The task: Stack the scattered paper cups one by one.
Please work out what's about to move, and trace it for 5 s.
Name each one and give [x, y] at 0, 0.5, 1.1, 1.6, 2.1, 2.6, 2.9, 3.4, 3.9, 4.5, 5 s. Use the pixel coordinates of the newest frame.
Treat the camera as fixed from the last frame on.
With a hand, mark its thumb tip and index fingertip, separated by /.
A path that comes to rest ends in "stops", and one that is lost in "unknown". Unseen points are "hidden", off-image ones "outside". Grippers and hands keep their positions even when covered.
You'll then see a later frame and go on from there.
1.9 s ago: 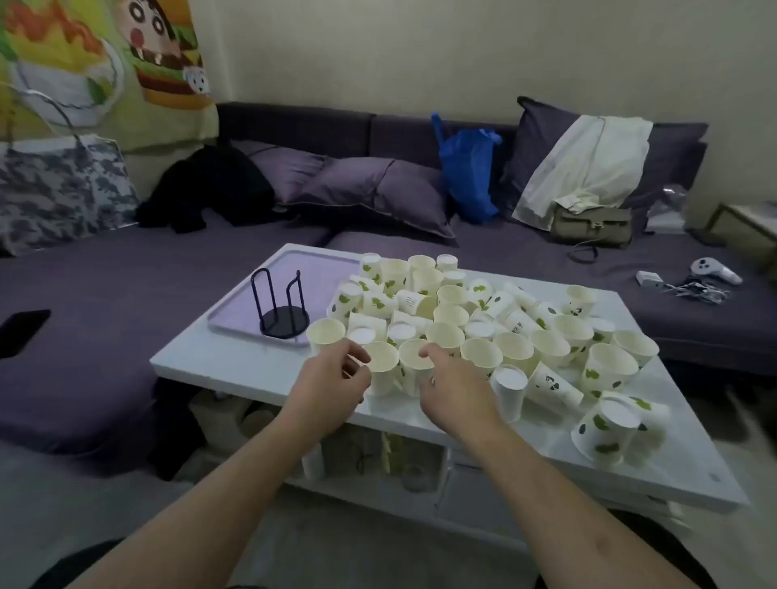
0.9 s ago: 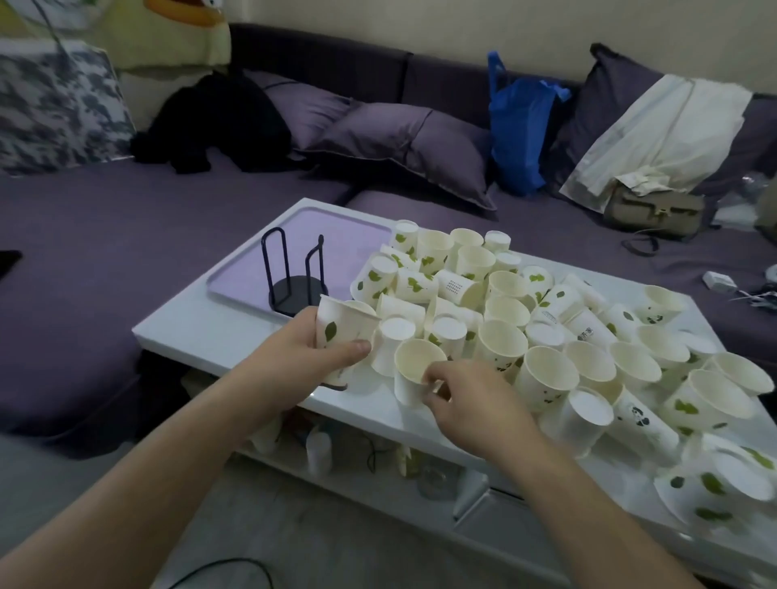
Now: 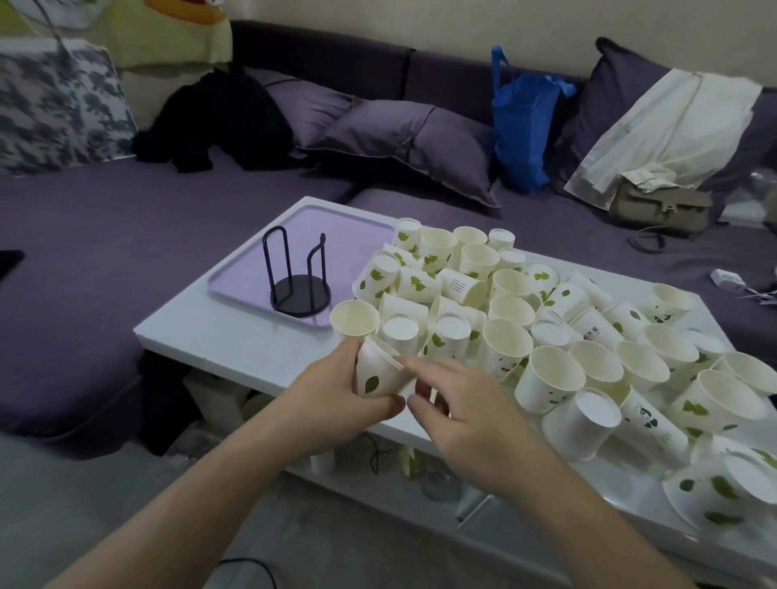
leaf-print paper cup growing into a stack: [380, 370] [352, 350] [378, 361] [387, 368] [359, 351] [359, 349] [362, 346] [372, 359] [372, 353] [403, 363] [421, 374]
white paper cup: [399, 335] [391, 357] [456, 311] [411, 330] hidden hidden hidden hidden hidden hidden hidden
white paper cup: [403, 310] [403, 310] [403, 310] [403, 310] [403, 310] [404, 288] [405, 275] [405, 315] hidden hidden hidden
left hand: [404, 399]/[385, 350] [372, 372]/[349, 341] [399, 388]/[376, 345] [413, 396]/[391, 346] [379, 376]/[357, 340] [377, 375]/[357, 340] [384, 371]/[363, 330] [395, 389]/[371, 352] [400, 377]/[381, 350] [447, 371]/[414, 343] [464, 387]/[431, 355]
right hand: [410, 390]/[391, 350] [393, 361]/[400, 347] [450, 349]/[455, 305] [408, 364]/[419, 309] [402, 326]/[390, 292] [390, 335]/[385, 323] [406, 298]/[404, 252] [398, 329]/[407, 293] [376, 343]/[375, 307] [457, 324]/[444, 311] [577, 347]/[543, 315]

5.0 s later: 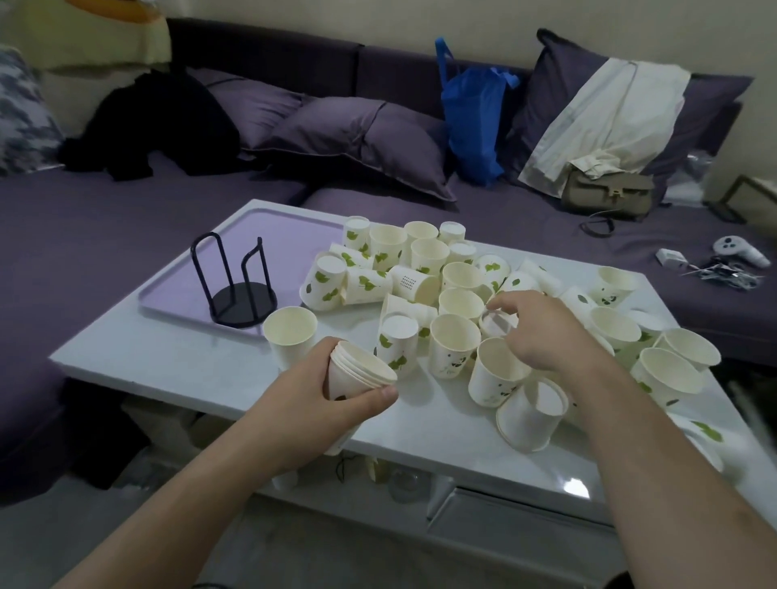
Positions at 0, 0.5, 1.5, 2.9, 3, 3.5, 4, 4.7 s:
leaf-print paper cup growing into a stack: [356, 379] [365, 380] [342, 369] [359, 360] [370, 361] [422, 386] [427, 390] [392, 385]
leaf-print paper cup: [498, 324] [505, 319] [383, 325] hidden hidden hidden hidden hidden
white paper cup: [532, 413] [532, 413] [532, 413] [532, 413] [532, 413] [536, 417] [582, 321] [424, 335]
left hand: [399, 390]/[368, 358] [406, 393]/[375, 361] [391, 389]/[365, 319] [406, 364]/[383, 337] [414, 358]/[389, 326] [468, 394]/[442, 357] [469, 401]/[446, 358] [441, 398]/[415, 345]
right hand: [521, 335]/[488, 305] [520, 329]/[498, 295] [373, 370]/[371, 268] [393, 336]/[356, 316] [431, 326]/[410, 317] [525, 411]/[563, 398] [595, 339]/[579, 324] [433, 382]/[433, 316]

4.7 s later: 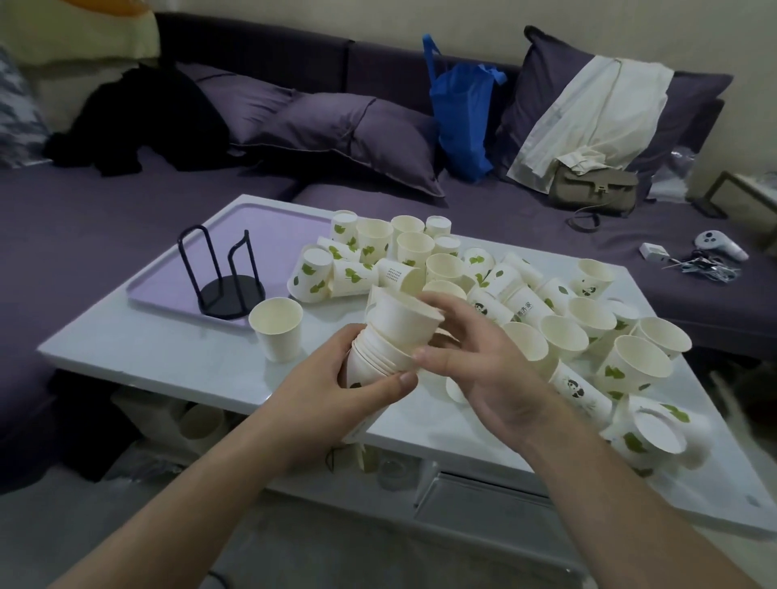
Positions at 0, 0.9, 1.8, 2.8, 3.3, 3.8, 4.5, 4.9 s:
leaf-print paper cup growing into a stack: [373, 368] [286, 369] [277, 355] [285, 357] [280, 356] [274, 357] [293, 360] [294, 360]
white paper cup: [277, 328] [277, 328] [371, 331] hidden hidden hidden hidden hidden
leaf-print paper cup: [385, 320] [385, 320] [385, 320] [385, 320] [364, 341] [370, 312] [352, 304] [332, 300]
left hand: [418, 378]/[396, 332] [315, 392]/[293, 347] [306, 352]/[315, 317] [325, 331]/[311, 333] [302, 314]/[299, 325] [304, 323]/[289, 322] [331, 352]/[318, 325] [330, 352]/[317, 318]
right hand: [412, 364]/[415, 304] [336, 305]/[310, 317] [341, 330]/[363, 304] [323, 319]/[302, 306] [372, 345]/[375, 330] [375, 299]/[393, 278] [343, 347]/[344, 300] [353, 290]/[352, 247]

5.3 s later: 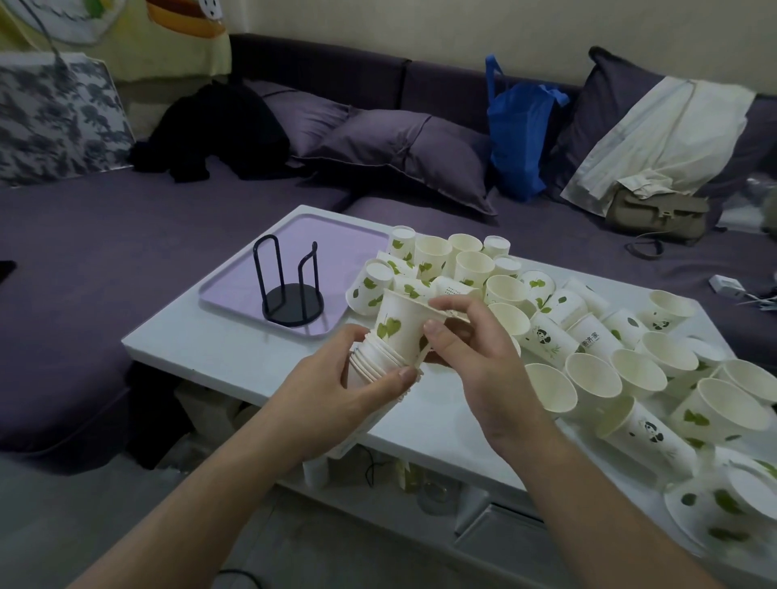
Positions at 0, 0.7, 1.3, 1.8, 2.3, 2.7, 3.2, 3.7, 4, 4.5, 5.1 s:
leaf-print paper cup growing into a stack: [373, 376] [380, 371] [371, 368] [387, 375] [401, 374] [423, 390] [434, 396] [486, 414] [514, 424] [520, 421] [530, 431]
panda-print paper cup: hidden hidden [454, 338] [415, 359] hidden hidden hidden hidden hidden hidden hidden
panda-print paper cup: [549, 390] [549, 390] [549, 390] [549, 390] [539, 394] [532, 397] [480, 385] hidden hidden hidden hidden
panda-print paper cup: [648, 436] [648, 436] [648, 436] [648, 436] [648, 436] [648, 436] [648, 436] [640, 437] [635, 438] [636, 430] [579, 409]
left hand: [413, 373]/[391, 337] [417, 367]/[392, 350] [406, 374]/[380, 350] [421, 392]/[391, 355] [433, 385]/[404, 352] [454, 402]/[423, 365] [466, 419]/[437, 375] [524, 435]/[491, 390] [552, 443]/[515, 401] [558, 442]/[521, 397] [574, 456]/[535, 407]
right hand: [426, 325]/[427, 310] [444, 330]/[425, 318] [478, 336]/[473, 337] [428, 363]/[419, 360] [491, 358]/[482, 361] [551, 404]/[556, 413] [485, 382]/[485, 394] [609, 401]/[605, 402] [651, 452]/[668, 433] [653, 456]/[668, 428] [590, 428]/[574, 371]

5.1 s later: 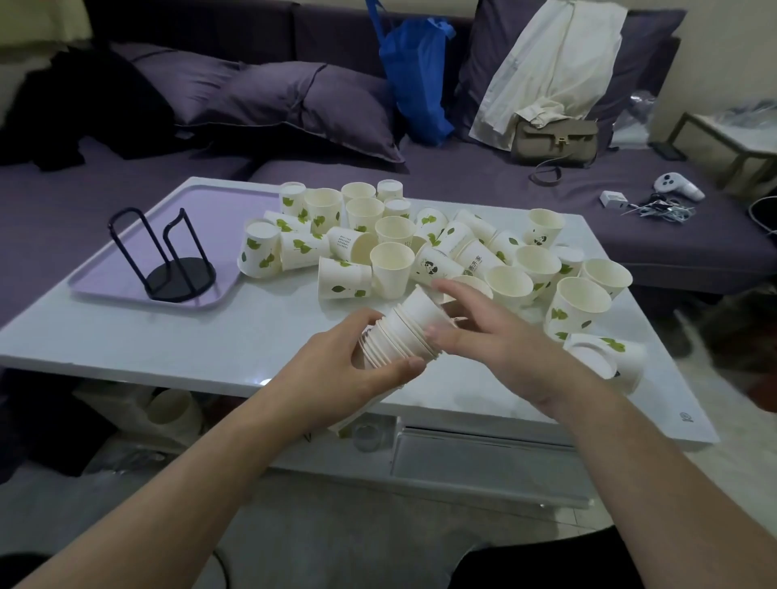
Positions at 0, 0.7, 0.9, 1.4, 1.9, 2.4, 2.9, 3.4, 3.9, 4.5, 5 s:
leaf-print paper cup growing into a stack: [388, 347] [403, 352] [406, 353] [391, 350] [377, 359] [389, 364] [397, 354] [396, 359] [342, 348] [302, 331] [306, 334]
leaf-print paper cup: [590, 361] [569, 386] [566, 387] [459, 308] [472, 293] [424, 302] hidden hidden hidden hidden hidden
leaf-print paper cup: [619, 356] [619, 356] [619, 356] [619, 356] [619, 356] [619, 356] [619, 356] [578, 373] [417, 320] hidden hidden
paper cup with green logo: [470, 291] [470, 291] [470, 291] [470, 291] [470, 291] [470, 291] [470, 291] [470, 291] [470, 291] [470, 291] [435, 310]
left hand: [422, 360]/[397, 327] [430, 366]/[405, 335] [434, 369]/[409, 338] [418, 365]/[395, 331] [404, 375]/[382, 336] [421, 361]/[399, 328] [427, 356]/[404, 329] [424, 362]/[401, 332] [362, 377]/[347, 325] [325, 337]/[310, 309] [329, 341]/[313, 314]
right hand: [426, 331]/[424, 286] [573, 377]/[557, 340] [577, 386]/[552, 356] [466, 308]/[472, 290] [453, 301]/[474, 250] [432, 302]/[436, 264] [547, 325]/[534, 321] [574, 395]/[576, 372] [400, 338]/[396, 301] [340, 253]/[330, 268] [454, 314]/[438, 318]

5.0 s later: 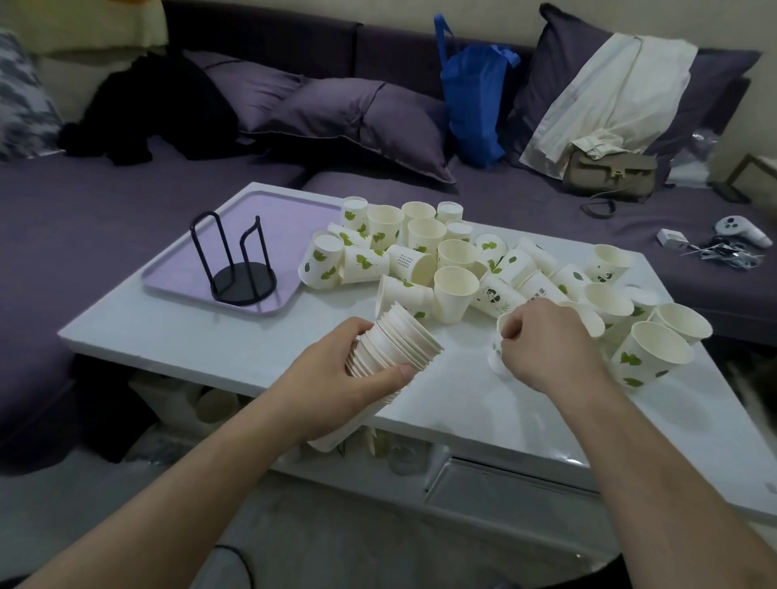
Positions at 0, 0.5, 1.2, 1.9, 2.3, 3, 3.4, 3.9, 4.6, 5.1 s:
leaf-print paper cup growing into a stack: [382, 357] [376, 362] [368, 352] [330, 330] [328, 330] [344, 337] [350, 332] [351, 331] [364, 338] [404, 343]
paper cup with green logo: [505, 344] [435, 306] hidden hidden hidden hidden hidden hidden hidden hidden
leaf-print paper cup: [404, 299] [404, 299] [404, 299] [387, 307] [406, 278] [372, 310] hidden hidden hidden hidden
white paper cup: [454, 294] [454, 294] [454, 294] [454, 294] [454, 294] [454, 294] [445, 287] [419, 275] [389, 305] hidden
left hand: [408, 367]/[388, 337] [402, 378]/[376, 347] [396, 359]/[370, 335] [357, 331]/[333, 319] [351, 334]/[328, 317] [370, 352]/[343, 325] [370, 347]/[346, 319] [369, 347]/[344, 321] [393, 351]/[366, 327] [426, 357]/[399, 329]
right hand: [527, 350]/[510, 353] [474, 302]/[473, 298] [412, 376]/[379, 316] [399, 335]/[383, 273] [391, 295]/[404, 235] [369, 293]/[355, 285] [442, 305]/[437, 279] [448, 259]/[443, 273] [403, 300]/[383, 276] [544, 329]/[541, 323]

